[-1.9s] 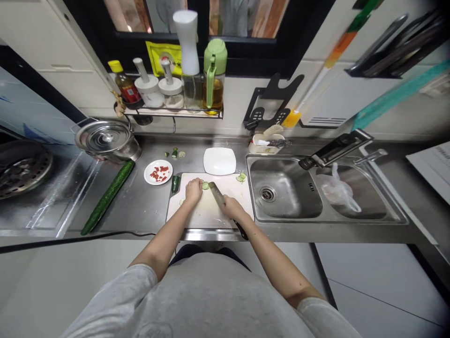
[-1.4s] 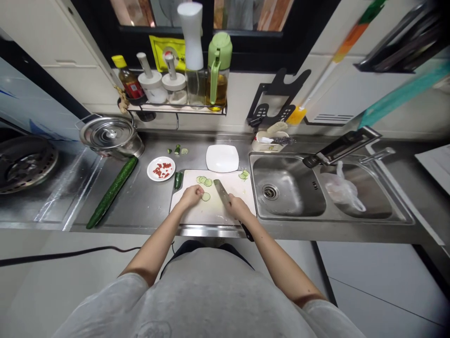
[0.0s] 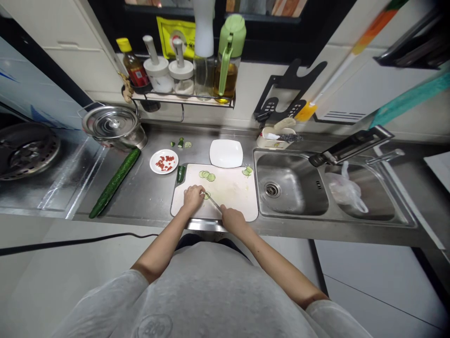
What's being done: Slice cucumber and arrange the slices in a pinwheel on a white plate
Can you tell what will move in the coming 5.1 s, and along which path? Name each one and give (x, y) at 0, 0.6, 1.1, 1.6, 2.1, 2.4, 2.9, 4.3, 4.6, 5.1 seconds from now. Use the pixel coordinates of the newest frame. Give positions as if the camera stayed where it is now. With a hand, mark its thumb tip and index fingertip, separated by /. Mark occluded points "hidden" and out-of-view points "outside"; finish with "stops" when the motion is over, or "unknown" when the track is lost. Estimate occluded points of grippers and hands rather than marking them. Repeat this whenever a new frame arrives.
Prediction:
kitchen knife: (217, 207) (218, 208) (225, 215) (228, 212) (226, 210) (235, 203) (241, 206) (218, 208) stops
round cucumber slice: (207, 195) (207, 196) (208, 196) (191, 194) stops
round cucumber slice: (211, 177) (211, 177) (211, 177) (211, 177) (211, 177) (211, 177) (212, 177) (206, 196) stops
left hand: (203, 194)/(204, 192) (203, 194)/(204, 191) (205, 195)/(208, 193) (189, 194)/(190, 192) (188, 189)/(187, 188) (207, 179)/(206, 177) (212, 178)/(210, 175) (202, 196)/(204, 191) stops
right hand: (226, 215)/(222, 212) (230, 220)/(224, 214) (233, 224)/(231, 220) (235, 220)/(233, 217) (234, 217)/(232, 213) (239, 210)/(239, 205) (245, 212)/(244, 208) (228, 216)/(224, 213) stops

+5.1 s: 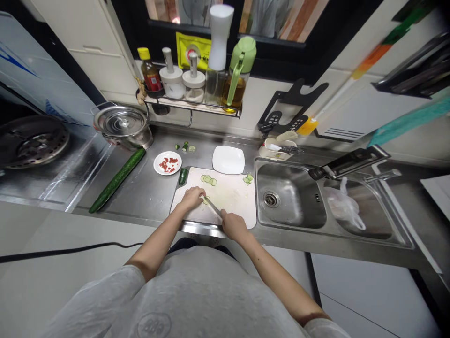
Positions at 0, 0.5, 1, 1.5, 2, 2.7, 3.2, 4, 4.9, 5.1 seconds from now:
kitchen knife: (217, 211) (216, 210) (217, 209) (219, 214) (224, 217) (225, 218) (225, 219) (228, 217) (237, 213) (235, 212)
round cucumber slice: (205, 201) (206, 200) (206, 200) (207, 199) (207, 201) (190, 195) stops
left hand: (202, 199)/(205, 196) (202, 200)/(205, 196) (202, 199)/(205, 196) (204, 201)/(204, 196) (203, 201)/(206, 198) (186, 194)/(188, 191) (185, 194)/(188, 191) (191, 187)/(191, 185) (211, 181)/(214, 181) (210, 187)/(213, 187)
right hand: (226, 220)/(222, 216) (227, 220)/(221, 215) (228, 221)/(223, 216) (230, 225)/(226, 220) (234, 230)/(231, 225) (235, 228)/(232, 225) (234, 228)/(231, 224) (236, 226)/(234, 224) (243, 223)/(242, 221) (242, 223)/(241, 222)

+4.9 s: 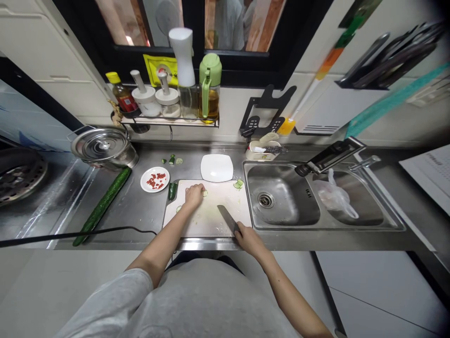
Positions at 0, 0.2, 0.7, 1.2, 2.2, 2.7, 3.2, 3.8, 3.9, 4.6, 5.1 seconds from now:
kitchen knife: (230, 222) (228, 221) (223, 223) (212, 225) (209, 225) (214, 230) (218, 234) (214, 231) (214, 231) (214, 230) (218, 228)
round cucumber slice: (205, 193) (203, 198) (200, 214) (199, 214) (200, 214) (201, 213) (202, 214) (200, 214) (200, 214) (199, 217) (183, 208)
left hand: (201, 191)/(204, 191) (200, 198)/(203, 197) (195, 210)/(199, 208) (193, 211)/(196, 209) (195, 211)/(197, 210) (196, 215)/(198, 211) (198, 213)/(199, 208) (196, 212)/(200, 209) (195, 212)/(199, 209) (193, 216)/(198, 210) (183, 208)/(184, 203)
right hand: (237, 231)/(236, 229) (236, 231)/(235, 230) (230, 233)/(229, 231) (221, 236)/(219, 233) (220, 236)/(214, 231) (225, 243)/(221, 237) (228, 246)/(225, 241) (223, 241)/(220, 237) (223, 240)/(221, 237) (223, 240)/(220, 237) (225, 238)/(224, 235)

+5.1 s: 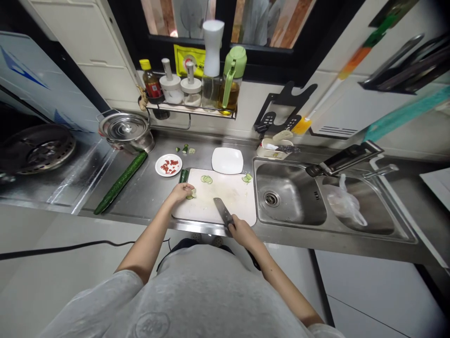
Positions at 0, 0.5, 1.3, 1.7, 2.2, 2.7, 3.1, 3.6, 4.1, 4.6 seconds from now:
kitchen knife: (225, 215) (225, 214) (230, 212) (235, 214) (234, 214) (227, 212) (217, 209) (216, 209) (215, 208) (214, 205)
round cucumber slice: (209, 180) (209, 180) (209, 180) (210, 180) (213, 184) (209, 197) stops
right hand: (231, 224)/(230, 223) (231, 224)/(230, 223) (236, 222)/(235, 218) (241, 224)/(239, 220) (240, 224)/(238, 222) (233, 222)/(232, 220) (224, 221)/(222, 218) (223, 220)/(221, 217) stops

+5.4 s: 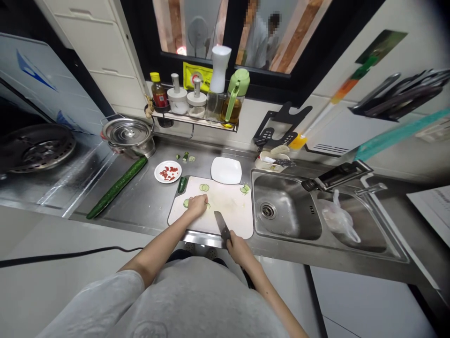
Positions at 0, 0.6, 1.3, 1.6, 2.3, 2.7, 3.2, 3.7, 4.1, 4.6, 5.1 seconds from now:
kitchen knife: (224, 228) (226, 224) (229, 223) (232, 225) (229, 221) (226, 222) (222, 221) (215, 218) stops
round cucumber slice: (207, 206) (190, 202) hidden hidden (187, 203) stops
round cucumber slice: (205, 188) (205, 188) (205, 188) (207, 187) (211, 202) (210, 204) stops
left hand: (203, 204)/(207, 203) (188, 201)/(189, 200) (202, 189)/(203, 186) (205, 186)/(208, 185) (207, 200)/(209, 198) (204, 201)/(207, 202) (204, 202)/(205, 202) (204, 201)/(205, 201) (205, 201)/(205, 201) (202, 202)/(205, 199) (202, 204)/(205, 199)
right hand: (230, 240)/(228, 238) (231, 234)/(229, 232) (235, 233)/(233, 231) (237, 235)/(235, 233) (235, 231)/(231, 227) (232, 231)/(228, 228) (228, 232)/(226, 227) (223, 229)/(221, 223) stops

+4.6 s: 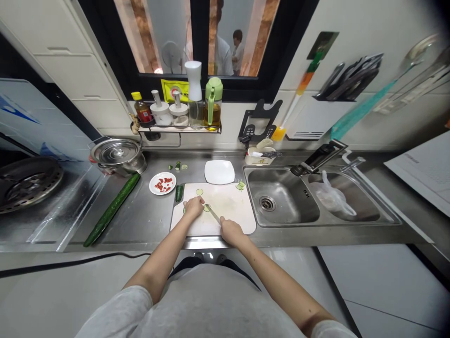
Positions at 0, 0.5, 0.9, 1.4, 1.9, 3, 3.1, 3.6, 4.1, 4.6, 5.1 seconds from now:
kitchen knife: (216, 217) (216, 216) (219, 220) (232, 225) (230, 221) (236, 221) (237, 221) (237, 221) (231, 217) (214, 213) (214, 213)
round cucumber slice: (207, 207) (207, 208) (207, 207) (209, 208) (188, 210) (188, 210) (188, 210) (188, 210) (188, 210) hidden hidden
round cucumber slice: (200, 192) (200, 192) (200, 192) (200, 192) (200, 192) (201, 192) (201, 192) (200, 192) (207, 205) stops
left hand: (201, 206)/(203, 203) (202, 208)/(204, 203) (206, 208)/(205, 204) (206, 207)/(207, 205) (186, 209)/(186, 207) (200, 190)/(206, 188) (200, 190)/(205, 190) (199, 191)/(202, 190) (204, 203)/(203, 202) (199, 203)/(200, 200) (200, 203)/(200, 200)
right hand: (226, 227)/(221, 223) (226, 229)/(221, 224) (231, 234)/(225, 229) (238, 233)/(236, 229) (236, 228)/(235, 223) (241, 227)/(240, 224) (242, 228)/(241, 225) (242, 228)/(241, 224) (237, 224)/(235, 222) (223, 222)/(219, 219) (222, 223)/(218, 220)

